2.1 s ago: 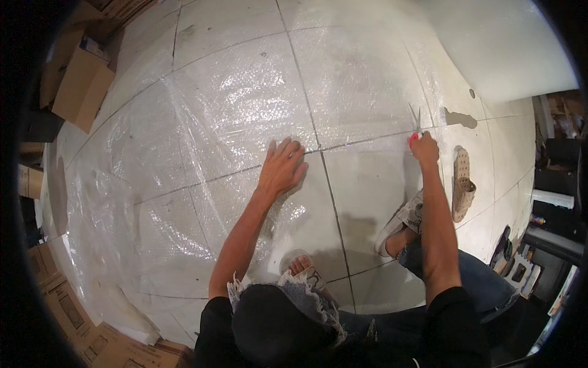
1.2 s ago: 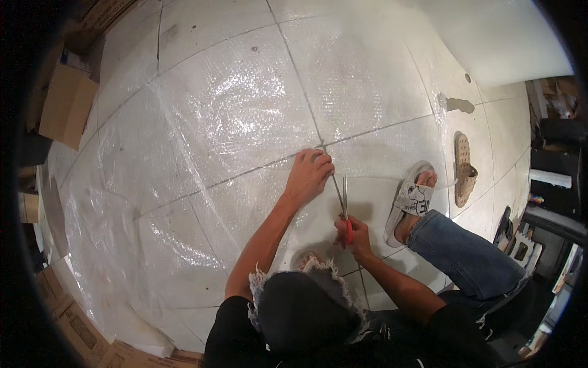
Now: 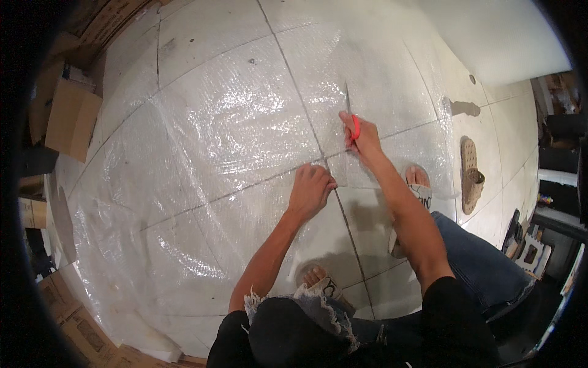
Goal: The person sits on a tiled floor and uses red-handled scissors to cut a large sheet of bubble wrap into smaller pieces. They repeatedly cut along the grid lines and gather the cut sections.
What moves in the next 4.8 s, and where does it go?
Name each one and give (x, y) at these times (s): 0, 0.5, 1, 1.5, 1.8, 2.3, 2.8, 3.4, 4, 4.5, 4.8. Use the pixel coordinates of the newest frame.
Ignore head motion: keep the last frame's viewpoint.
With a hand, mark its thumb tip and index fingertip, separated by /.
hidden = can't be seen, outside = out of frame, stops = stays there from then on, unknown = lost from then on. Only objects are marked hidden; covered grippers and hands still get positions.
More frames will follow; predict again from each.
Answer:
red-handled scissors: (352, 116) (341, 18) (342, 68) (429, 86) (450, 98) (410, 106) (470, 109) (431, 89) (318, 101) (365, 81) (394, 100)
large bubble wrap sheet: (152, 221) (152, 221) (152, 221) (152, 221) (152, 221) (152, 221) (152, 221) (152, 221) (176, 228) (186, 219) (203, 215)
bubble wrap piece: (257, 115) (261, 115) (262, 106) (348, 107) (388, 110) (383, 112) (401, 122) (440, 119) hidden hidden hidden
bubble wrap piece: hidden (393, 96) (393, 96) (393, 96) (398, 105) (404, 117) (410, 123) (441, 122) hidden hidden hidden
left hand: (334, 186)/(331, 181) (333, 188)/(330, 184) (338, 165)/(338, 164) (378, 188)/(377, 168) (364, 181)/(362, 159) (366, 173)/(365, 152) (366, 180)/(366, 155) (301, 183)/(271, 170) (237, 213)/(215, 208) (245, 201)/(211, 190) (258, 210)/(223, 194)
right hand: (342, 115)/(347, 131) (330, 10)/(338, 24) (340, 82)/(347, 70) (420, 96)/(424, 86) (444, 105)/(447, 98) (409, 116)/(421, 100) (474, 122)/(476, 107) (428, 99)/(429, 82) (327, 108)/(322, 87) (361, 98)/(371, 77) (389, 112)/(400, 97)

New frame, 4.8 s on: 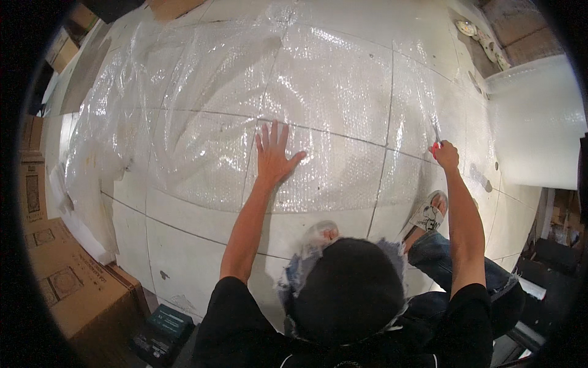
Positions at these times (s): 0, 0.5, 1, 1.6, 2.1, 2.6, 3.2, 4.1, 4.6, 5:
red-handled scissors: (436, 142) (407, 112) (411, 123) (406, 125) (412, 121) (328, 216) (333, 248) (319, 230) (316, 217) (320, 217)
large bubble wrap sheet: (266, 124) (265, 112) (281, 99) (299, 86) (301, 93) (285, 140) (277, 140) (272, 143) (264, 134) (260, 135)
left hand: (305, 154)/(285, 125) (274, 94)/(263, 75) (264, 30)/(255, 17) (315, 18)/(299, 7) (331, 98)/(331, 84) (313, 216)/(318, 203) (317, 216)/(320, 208) (309, 214)/(309, 209) (307, 209)/(305, 204) (307, 208)/(306, 202)
right hand: (430, 147)/(441, 143) (407, 125)/(415, 111) (408, 131)/(419, 120) (406, 137)/(417, 121) (409, 130)/(421, 120) (329, 229)/(326, 217) (329, 258)/(328, 263) (312, 237)/(308, 242) (308, 223)/(308, 229) (312, 225)/(311, 230)

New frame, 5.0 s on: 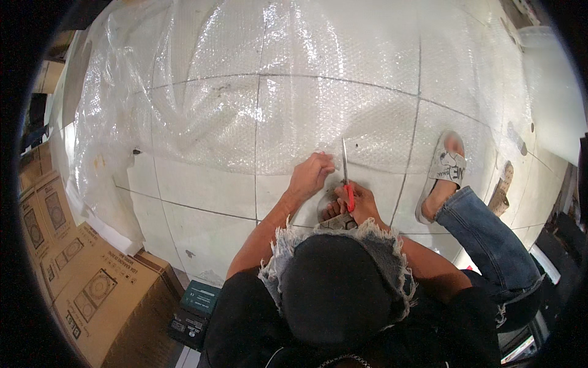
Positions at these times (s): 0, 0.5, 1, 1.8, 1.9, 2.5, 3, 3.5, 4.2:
red-handled scissors: (346, 179) (345, 163) (344, 57) outside outside (456, 62) (436, 69) (477, 124) (510, 167)
large bubble wrap sheet: (266, 92) (265, 92) (252, 67) (224, 29) (221, 28) (200, 22) (146, 85) stops
bubble wrap piece: hidden hidden hidden hidden hidden (410, 45) (392, 41) (363, 59) (343, 48)
left hand: (332, 169)/(330, 163) (328, 166)/(326, 162) (328, 165)/(326, 162) (310, 146)/(309, 148) (310, 145)/(308, 148) (244, 131)/(230, 116) (328, 107)/(324, 91) (296, 81)/(288, 61) (300, 73)/(289, 47)
right hand: (338, 189)/(337, 194) (336, 172)/(336, 175) (331, 59)/(337, 74) outside outside (454, 72)/(461, 56) (427, 79)/(441, 69) (476, 128)/(485, 121) (507, 171)/(513, 171)

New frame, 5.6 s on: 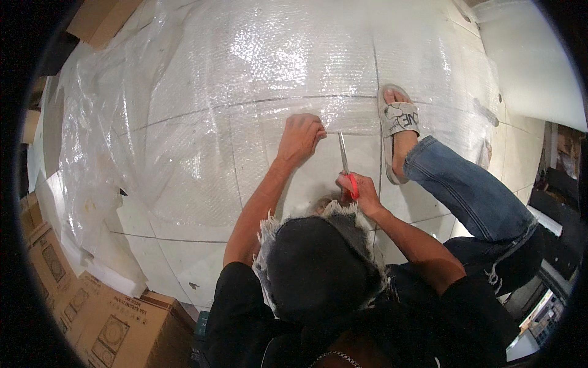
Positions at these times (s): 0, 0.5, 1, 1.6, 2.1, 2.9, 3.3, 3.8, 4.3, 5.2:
red-handled scissors: (348, 172) (337, 114) outside (346, 33) (437, 57) (448, 56) (492, 105) (498, 141) (487, 212) (318, 59)
large bubble wrap sheet: (129, 133) (129, 133) (129, 133) (129, 133) (129, 133) (129, 133) (129, 133) (129, 133) (129, 133) (150, 133)
bubble wrap piece: (285, 69) (268, 64) (279, 54) (290, 48) (375, 56) (390, 65) (441, 94) (454, 107) (463, 120) (480, 121)
bubble wrap piece: hidden hidden hidden (471, 105) (471, 105) (471, 105) (474, 112) (477, 121) (477, 131) hidden
left hand: (324, 134)/(321, 130) (321, 135)/(317, 128) (325, 138)/(322, 132) (332, 110)/(331, 109) (347, 106)/(337, 87) (347, 70)/(333, 50) (423, 77)/(422, 53) (427, 115)/(429, 87) (443, 147)/(444, 120) (315, 83)/(305, 69)
right hand: (340, 179)/(339, 183) (325, 118)/(329, 130) outside/(323, 6) (335, 44)/(346, 36) (428, 63)/(430, 60) (447, 62)/(451, 56) (484, 109)/(491, 105) (490, 137)/(498, 141) (483, 208)/(486, 214) (316, 77)/(327, 55)

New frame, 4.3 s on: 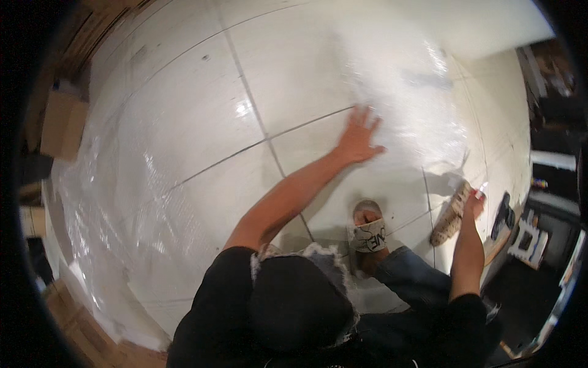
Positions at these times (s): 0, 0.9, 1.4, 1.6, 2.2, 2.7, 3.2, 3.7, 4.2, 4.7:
red-handled scissors: (481, 191) (199, 135) (262, 110) (259, 93) (208, 50) (214, 59) (208, 63) (230, 40) (282, 253) (288, 247)
large bubble wrap sheet: (115, 207) (113, 235) (121, 213) (126, 208) (152, 181) (167, 140) (157, 144) (163, 196) (184, 214) (186, 217)
bubble wrap piece: (404, 106) (425, 97) stops
left hand: (385, 151)/(378, 118) (218, 149)/(206, 139) (214, 190)/(192, 183) (181, 188)/(162, 184) (134, 174)/(131, 174) (122, 99)/(116, 109) (149, 67)/(136, 66) (241, 213)/(218, 194) (256, 242)/(252, 233) (255, 232)/(254, 227)
right hand: (474, 189)/(480, 193) (202, 152)/(206, 125) (266, 125)/(270, 102) (264, 105)/(265, 84) (214, 60)/(214, 42) (218, 70)/(220, 52) (212, 75)/(215, 56) (216, 43)/(221, 31) (279, 270)/(284, 259) (284, 258)/(289, 258)

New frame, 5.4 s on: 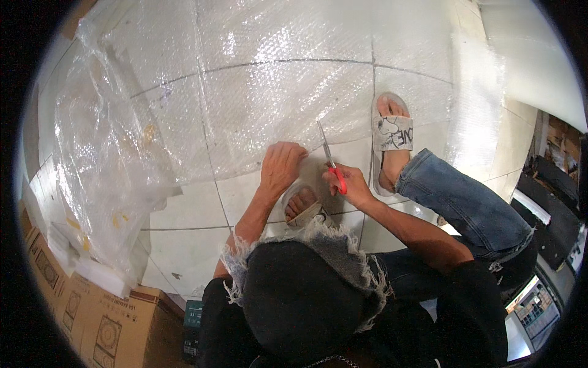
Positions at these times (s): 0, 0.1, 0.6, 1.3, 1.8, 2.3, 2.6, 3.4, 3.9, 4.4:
red-handled scissors: (333, 166) (332, 162) (314, 81) outside hidden (370, 12) outside (376, 45) (314, 156) (313, 133)
large bubble wrap sheet: (225, 101) (223, 102) (200, 98) (176, 57) (157, 49) (87, 172) (94, 165) stops
long bubble wrap strip: hidden hidden hidden hidden outside (340, 19) (319, 29) (279, 39) (296, 45) (301, 44)
left hand: (302, 156)/(303, 152) (301, 157)/(303, 152) (301, 154)/(300, 154) (268, 134)/(271, 128) (265, 131)/(270, 127) (105, 215)/(103, 215) (288, 144)/(276, 119) (251, 91)/(236, 62) (290, 114)/(293, 97) (295, 110)/(295, 103)
right hand: (325, 176)/(324, 175) (323, 173)/(323, 171) (304, 87)/(314, 104) outside unknown

